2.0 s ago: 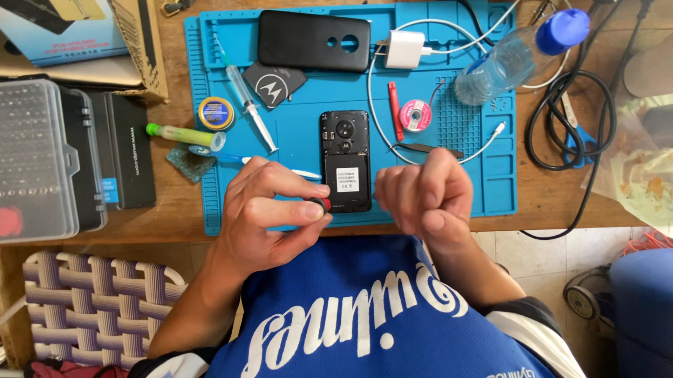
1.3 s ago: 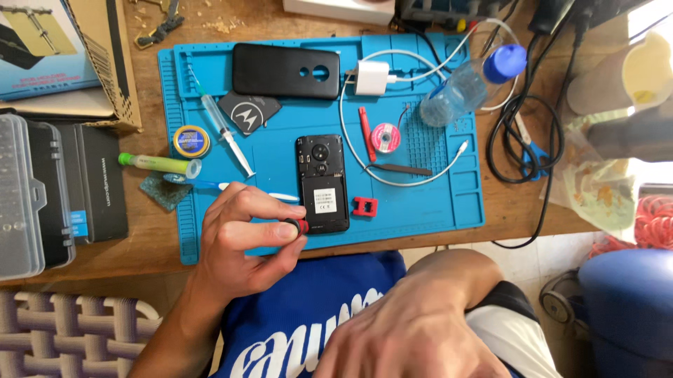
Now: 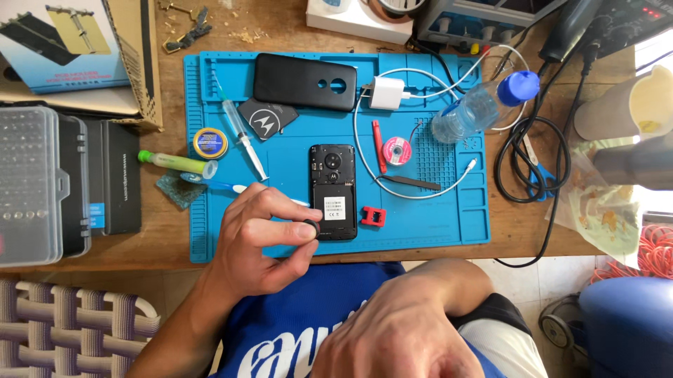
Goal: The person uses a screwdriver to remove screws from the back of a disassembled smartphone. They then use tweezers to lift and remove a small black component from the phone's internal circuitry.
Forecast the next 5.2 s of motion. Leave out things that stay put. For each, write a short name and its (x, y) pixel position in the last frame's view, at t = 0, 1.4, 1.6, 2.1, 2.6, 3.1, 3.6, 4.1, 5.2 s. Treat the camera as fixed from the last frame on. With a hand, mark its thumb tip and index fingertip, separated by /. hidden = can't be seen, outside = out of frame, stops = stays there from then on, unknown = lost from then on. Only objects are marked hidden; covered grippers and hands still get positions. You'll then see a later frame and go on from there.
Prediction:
red and black precision screwdriver: (312, 228) (315, 228) (318, 228) (316, 229) (314, 228) (325, 229) (317, 221) (326, 220) (308, 223)
left hand: (314, 236)/(303, 233) (316, 234)/(308, 233) (317, 234)/(312, 234) (318, 237)/(317, 236) (315, 237)/(314, 236) (315, 238)/(327, 235) (307, 223)/(312, 224) (321, 225)/(322, 225) (310, 238)/(296, 226)
right hand: outside/(415, 361) outside/(420, 362) outside (445, 245)/(450, 233) (437, 235)/(442, 225) (420, 235)/(426, 228) (421, 214)/(433, 220) (406, 210)/(418, 193) (400, 206)/(403, 197)

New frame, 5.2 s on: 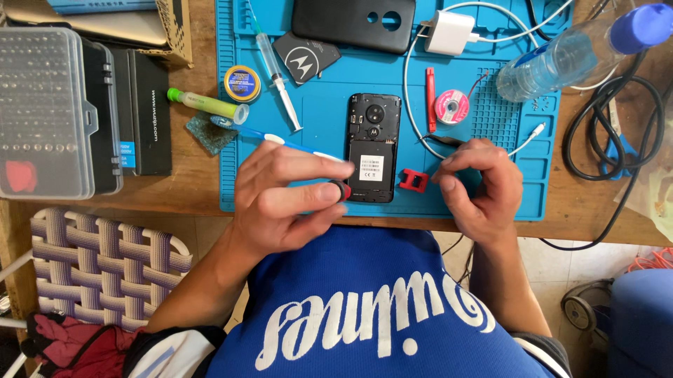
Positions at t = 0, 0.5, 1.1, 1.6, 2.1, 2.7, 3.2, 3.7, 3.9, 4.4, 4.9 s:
red and black precision screwdriver: (341, 190) hidden hidden hidden hidden hidden (350, 192) (345, 186) (345, 186) (346, 186) (366, 211)
left hand: (341, 207)/(328, 194) (340, 202)/(365, 197) (356, 203)/(353, 190) (337, 195)/(364, 188) (359, 196)/(354, 190) (350, 210)/(353, 201) (350, 203)/(339, 196) (350, 194)/(333, 189) (351, 195)/(332, 187) (351, 193)/(335, 187) (365, 220)/(358, 199)
right hand: (446, 177)/(451, 168) (455, 170)/(459, 165) (449, 165)/(478, 188) (449, 170)/(456, 172) (446, 170)/(450, 167) (442, 172)/(446, 171) (441, 172)/(445, 171) (439, 171)/(443, 170) (439, 171)/(443, 170) (438, 171)/(443, 170) (430, 192)/(437, 169)

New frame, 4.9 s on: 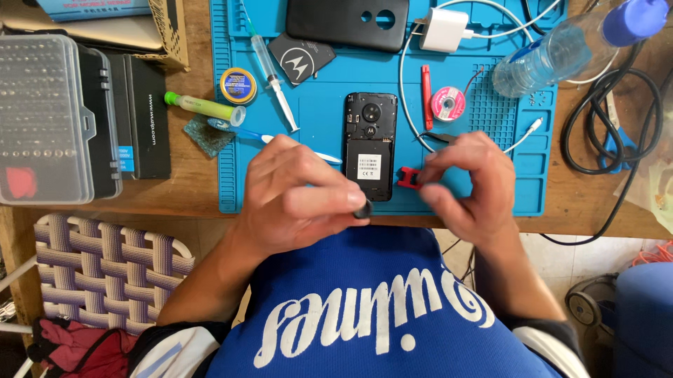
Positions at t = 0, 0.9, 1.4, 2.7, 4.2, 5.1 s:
red and black precision screwdriver: (362, 208) (354, 194) (351, 187) hidden (440, 168) (413, 170)
left hand: (362, 218)/(353, 197) (294, 175)/(295, 169) (298, 172)/(299, 174) (299, 168)/(305, 171) (303, 165)/(306, 172) (421, 183)/(415, 155)
right hand: (426, 187)/(433, 164) (342, 203)/(320, 193) (321, 223)/(352, 169) (321, 203)/(359, 192) (477, 166)/(470, 152) (384, 208)/(420, 208)

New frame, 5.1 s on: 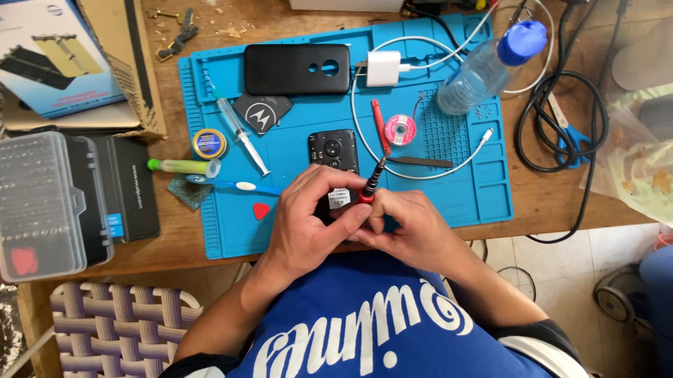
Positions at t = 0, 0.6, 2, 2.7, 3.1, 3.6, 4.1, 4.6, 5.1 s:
red and black precision screwdriver: (366, 196) (353, 201) (335, 185) (310, 183) (311, 185) (313, 185) (317, 187) stops
black curved tweezers: (421, 162) (421, 162) (430, 162) (408, 215) (412, 197) (416, 193) (407, 191) (400, 196) (401, 197)
left hand: (371, 207)/(362, 183) (361, 208)/(355, 193) (345, 189)/(333, 177) (296, 184)/(314, 169) (298, 184)/(317, 170) (299, 185)/(318, 171) (304, 186)/(323, 174) stops
right hand: (349, 234)/(380, 229) (396, 188)/(404, 180) (409, 162)/(412, 161) (392, 230)/(416, 208) (390, 200)/(414, 189) (392, 185)/(419, 178) (391, 190)/(417, 189) (382, 194)/(410, 189) (383, 197)/(415, 198)

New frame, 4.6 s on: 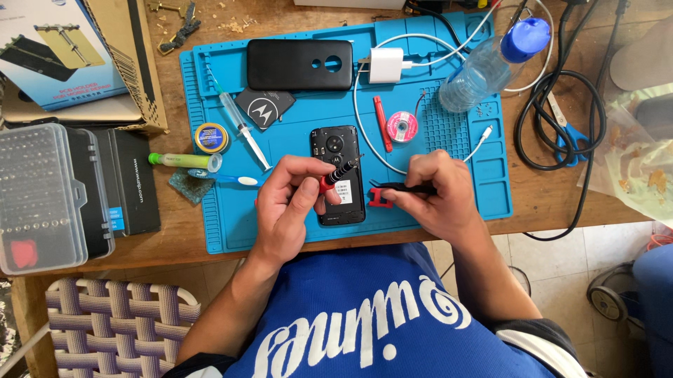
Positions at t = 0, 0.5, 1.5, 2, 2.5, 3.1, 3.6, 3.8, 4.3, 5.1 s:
black curved tweezers: (408, 188) (408, 190) (421, 162) (420, 158) (434, 156) (440, 171) (424, 158) (423, 163) (421, 175) (423, 180)
right hand: (386, 188)/(414, 184) (387, 192)/(418, 193) (434, 159)/(432, 157) (424, 158)/(431, 152) (416, 158)/(410, 142) (410, 160)/(404, 160) (431, 157)/(398, 158) (425, 161)/(393, 156) (422, 162)/(392, 177) (404, 175)/(404, 167)

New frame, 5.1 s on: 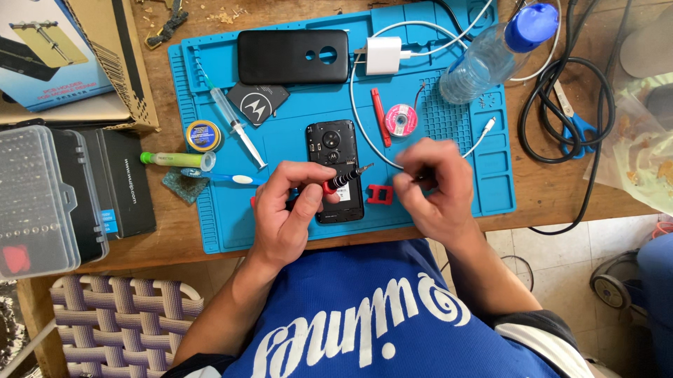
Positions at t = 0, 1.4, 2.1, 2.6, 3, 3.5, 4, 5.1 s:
red and black precision screwdriver: (326, 187) (331, 189) (331, 190) (331, 191) (332, 192) (327, 186) (325, 191) (283, 183)
black curved tweezers: (423, 178) (415, 184) (418, 187) (417, 188) (419, 188) (423, 188) (422, 192) (426, 155)
left hand: (319, 187)/(334, 173) (322, 187)/(338, 176) (323, 188)/(337, 177) (324, 189)/(338, 178) (326, 189)/(340, 178) (317, 186)/(331, 175) (315, 189)/(326, 178) (277, 189)/(262, 154)
right hand: (403, 173)/(403, 165) (396, 180)/(409, 179) (399, 175)/(410, 180) (398, 179)/(409, 180) (400, 179)/(410, 182) (406, 185)/(408, 184) (407, 193)/(411, 190) (414, 150)/(423, 144)

